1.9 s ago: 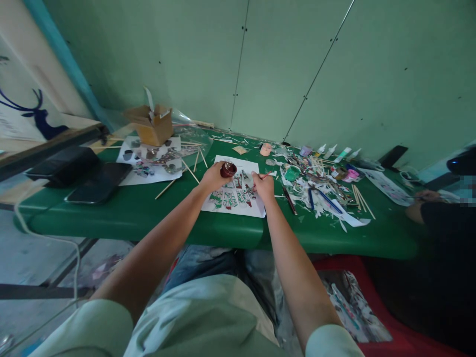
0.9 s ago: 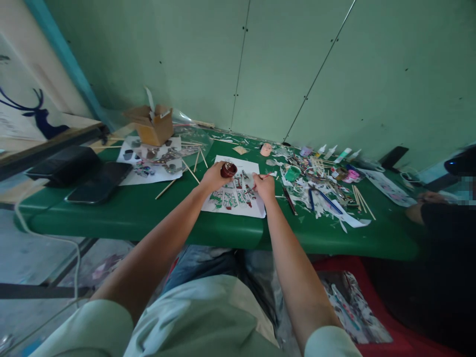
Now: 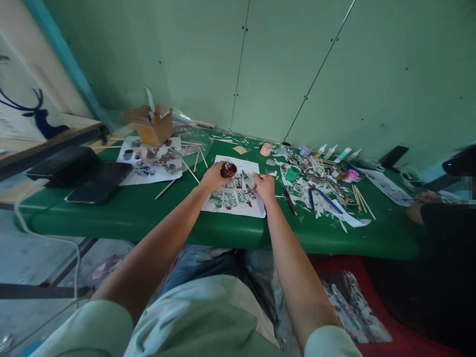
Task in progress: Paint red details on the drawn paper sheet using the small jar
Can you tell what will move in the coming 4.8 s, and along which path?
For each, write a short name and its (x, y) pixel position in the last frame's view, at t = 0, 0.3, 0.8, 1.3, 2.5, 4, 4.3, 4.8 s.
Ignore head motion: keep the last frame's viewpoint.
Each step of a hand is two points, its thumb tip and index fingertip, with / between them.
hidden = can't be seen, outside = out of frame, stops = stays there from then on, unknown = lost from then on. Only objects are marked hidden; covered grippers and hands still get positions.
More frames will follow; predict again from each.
right hand: (254, 172)/(255, 185) (254, 172)/(255, 184) (254, 172)/(254, 184) (253, 172)/(254, 184) (268, 165)/(259, 174) (255, 171)/(255, 182) (255, 171)/(256, 183) (258, 168)/(255, 181)

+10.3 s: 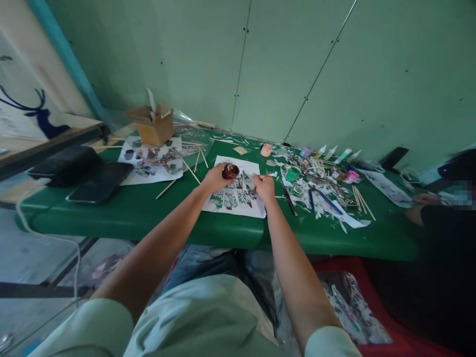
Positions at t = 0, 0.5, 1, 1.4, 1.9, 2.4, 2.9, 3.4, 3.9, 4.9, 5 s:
right hand: (254, 173)/(256, 186) (254, 173)/(255, 186) (272, 165)/(262, 176) (270, 164)/(261, 173) (258, 167)/(253, 174) (257, 167)/(251, 175) (254, 170)/(250, 174) (256, 168)/(251, 176) (260, 168)/(256, 170) (256, 170)/(255, 171) (255, 171)/(255, 171)

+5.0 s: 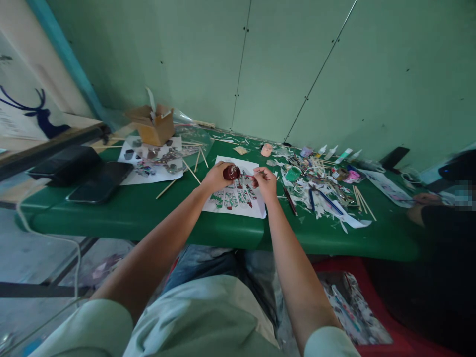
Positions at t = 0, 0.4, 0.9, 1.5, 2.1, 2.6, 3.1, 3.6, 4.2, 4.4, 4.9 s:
thin paintbrush: (255, 176) (258, 175) (267, 190) (264, 193) (259, 184) (260, 184) (259, 184) (267, 188) stops
right hand: (255, 171)/(255, 171) (261, 170)/(257, 171) (268, 177)/(263, 190) (262, 180)/(260, 193) (270, 179)/(260, 184) (267, 179)/(258, 183) (267, 179)/(259, 184) (266, 177)/(263, 188) (259, 181)/(259, 191) stops

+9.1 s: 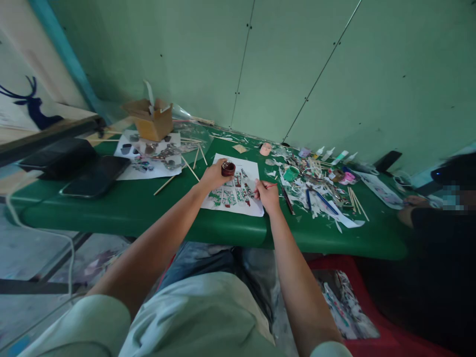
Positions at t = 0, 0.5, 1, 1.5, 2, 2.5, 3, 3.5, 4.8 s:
thin paintbrush: (263, 187) (263, 189) (263, 189) (263, 188) (263, 189) (263, 189) (263, 189) (265, 185) (257, 175)
right hand: (256, 180)/(256, 191) (257, 180)/(256, 191) (257, 180)/(256, 191) (257, 180)/(256, 192) (257, 180)/(257, 192) (258, 181)/(257, 191) (258, 180)/(258, 191) (270, 175)/(262, 186) (264, 166)/(258, 175)

